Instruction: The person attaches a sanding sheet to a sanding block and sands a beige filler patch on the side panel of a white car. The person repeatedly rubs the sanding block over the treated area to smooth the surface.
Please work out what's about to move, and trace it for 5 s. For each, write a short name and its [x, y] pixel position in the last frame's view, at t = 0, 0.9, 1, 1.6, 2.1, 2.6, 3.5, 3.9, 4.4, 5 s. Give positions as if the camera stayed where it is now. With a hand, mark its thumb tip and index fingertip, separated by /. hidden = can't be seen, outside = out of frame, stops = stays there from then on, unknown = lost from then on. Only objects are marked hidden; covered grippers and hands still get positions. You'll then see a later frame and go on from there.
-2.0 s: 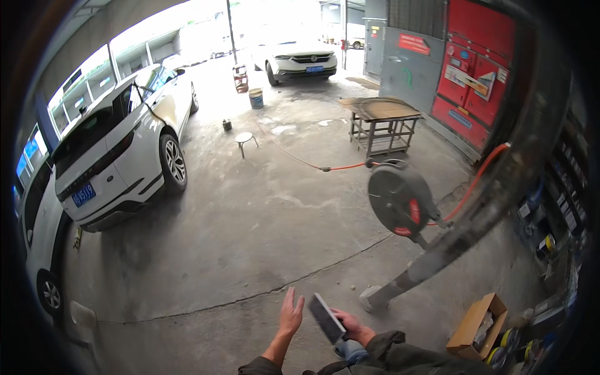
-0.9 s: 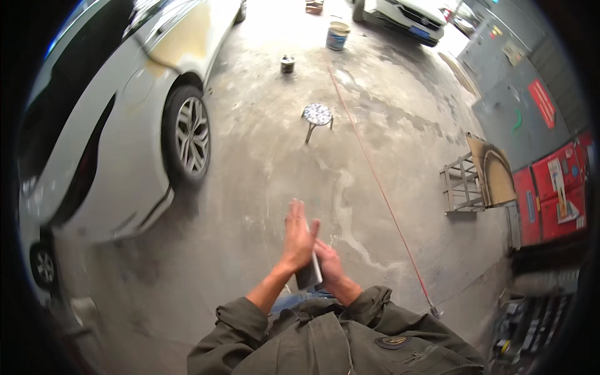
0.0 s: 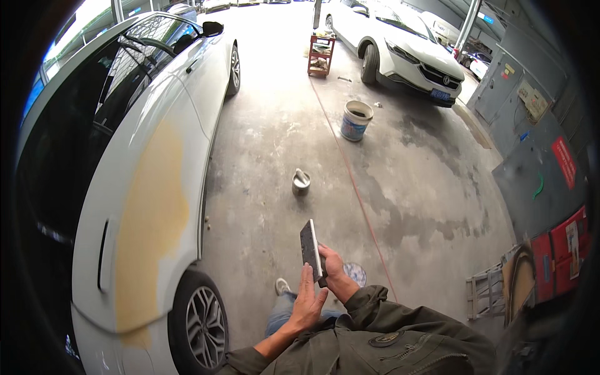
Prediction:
rectangular sanding block: [311, 251] [261, 88] [257, 77] [271, 46] [261, 35] [269, 30] [290, 26] stops
left hand: [327, 291]/[308, 268] [251, 81]/[260, 85] [249, 66]/[260, 71] [268, 41]/[273, 46] [256, 33]/[261, 36] [266, 27]/[269, 31] [289, 24]/[291, 27] stops
right hand: [318, 247]/[310, 242] [267, 88]/[258, 88] [262, 79]/[255, 83] [284, 53]/[280, 55] [297, 34]/[295, 37] [327, 38]/[329, 41] [326, 45]/[332, 47] [326, 46]/[331, 49] [329, 46]/[330, 49] [333, 47]/[333, 48]

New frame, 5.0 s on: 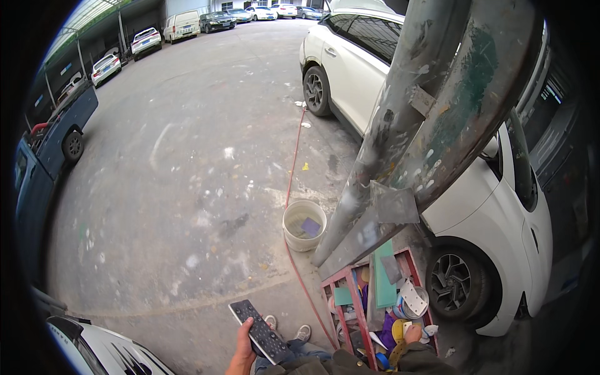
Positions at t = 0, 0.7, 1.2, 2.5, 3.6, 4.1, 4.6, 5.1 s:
rectangular sanding block: [260, 332] [258, 313] [216, 268] [207, 132] [257, 79] [268, 83] [283, 87] [285, 90]
yellow perforated sanding sheet: [428, 331] [435, 330] [460, 335] [229, 123] [260, 74] [271, 81] [286, 85] [288, 89]
left hand: [247, 318]/[260, 317] [246, 299]/[259, 299] [208, 252]/[222, 255] [209, 128]/[215, 128] [260, 77]/[262, 79] [270, 81]/[271, 85] [283, 86]/[284, 89] [285, 88]/[286, 91]
right hand: [407, 326]/[408, 328] [440, 330]/[443, 326] [463, 347]/[466, 350] [228, 119]/[234, 122] [263, 71]/[263, 74] [271, 78]/[272, 81] [285, 83]/[286, 86] [287, 86]/[289, 89]

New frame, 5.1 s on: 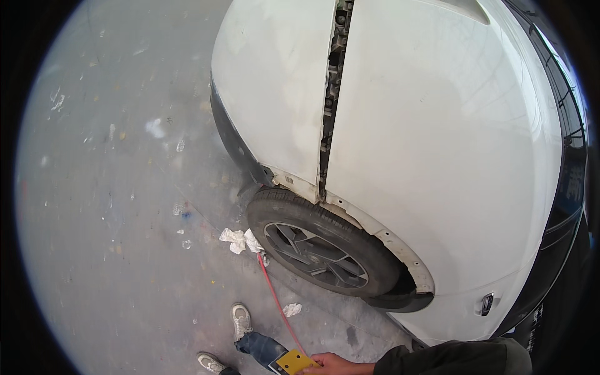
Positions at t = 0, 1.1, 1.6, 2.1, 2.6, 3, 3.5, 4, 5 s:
rectangular sanding block: [288, 367] outside outside outside hidden hidden hidden hidden hidden
yellow perforated sanding sheet: [297, 364] outside outside outside hidden hidden hidden hidden hidden
left hand: [297, 374]/[296, 369] outside outside outside unknown
right hand: [304, 371]/[303, 365] outside outside outside unknown

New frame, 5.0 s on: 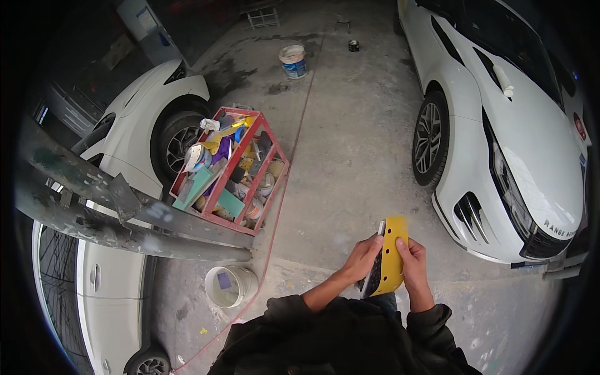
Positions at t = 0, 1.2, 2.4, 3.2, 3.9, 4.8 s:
rectangular sanding block: [375, 260] [360, 62] [347, 13] [322, 1] outside outside
yellow perforated sanding sheet: [392, 255] [363, 61] [349, 9] outside outside outside
left hand: [379, 237]/[386, 241] [361, 52]/[356, 53] [342, 8]/[346, 15] outside/[323, 4] outside outside
right hand: [399, 239]/[389, 243] [365, 55]/[361, 61] [348, 4]/[348, 6] outside outside outside

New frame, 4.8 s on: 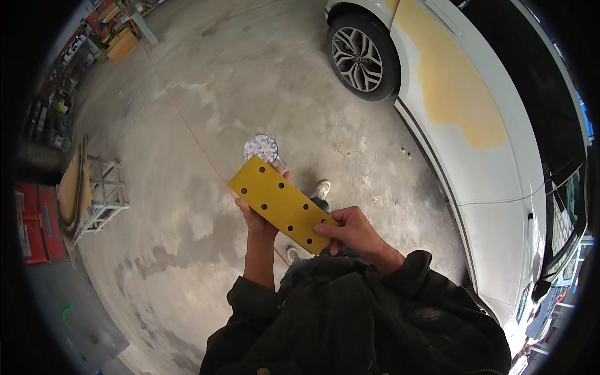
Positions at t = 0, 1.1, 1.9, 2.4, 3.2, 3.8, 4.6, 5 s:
rectangular sanding block: [282, 205] [344, 26] [433, 61] [423, 73] [334, 21] [343, 11] [355, 19] [357, 23]
yellow perforated sanding sheet: [282, 204] [345, 25] [434, 61] [425, 71] [334, 20] [348, 22] [366, 25] [361, 25]
left hand: [232, 203]/[266, 163] [317, 8]/[340, 12] [425, 44]/[424, 44] [435, 38]/[444, 62] [356, 19]/[361, 31] [343, 35]/[333, 41] outside/[377, 14] outside/[365, 12]
right hand: [317, 226]/[321, 234] [368, 41]/[359, 55] [443, 80]/[445, 88] [430, 73]/[436, 99] [344, 31]/[353, 37] [336, 7]/[343, 17] [353, 17]/[359, 22] [355, 23]/[361, 27]

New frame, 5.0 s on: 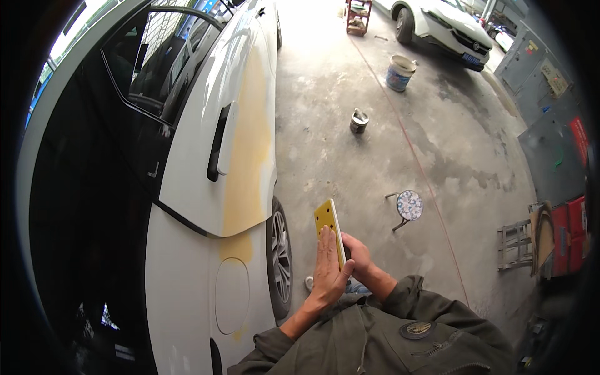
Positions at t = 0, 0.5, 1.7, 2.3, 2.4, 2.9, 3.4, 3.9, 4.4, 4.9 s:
rectangular sanding block: [332, 238] [276, 209] [249, 133] [243, 97] stops
left hand: [352, 263]/[330, 233] [218, 240]/[209, 222] [185, 165]/[178, 141] [204, 100]/[202, 83] stops
right hand: [340, 233]/[326, 233] [281, 207]/[280, 200] [250, 132]/[255, 127] [242, 97]/[248, 92] [241, 103]/[247, 95] [240, 104]/[243, 92] stops

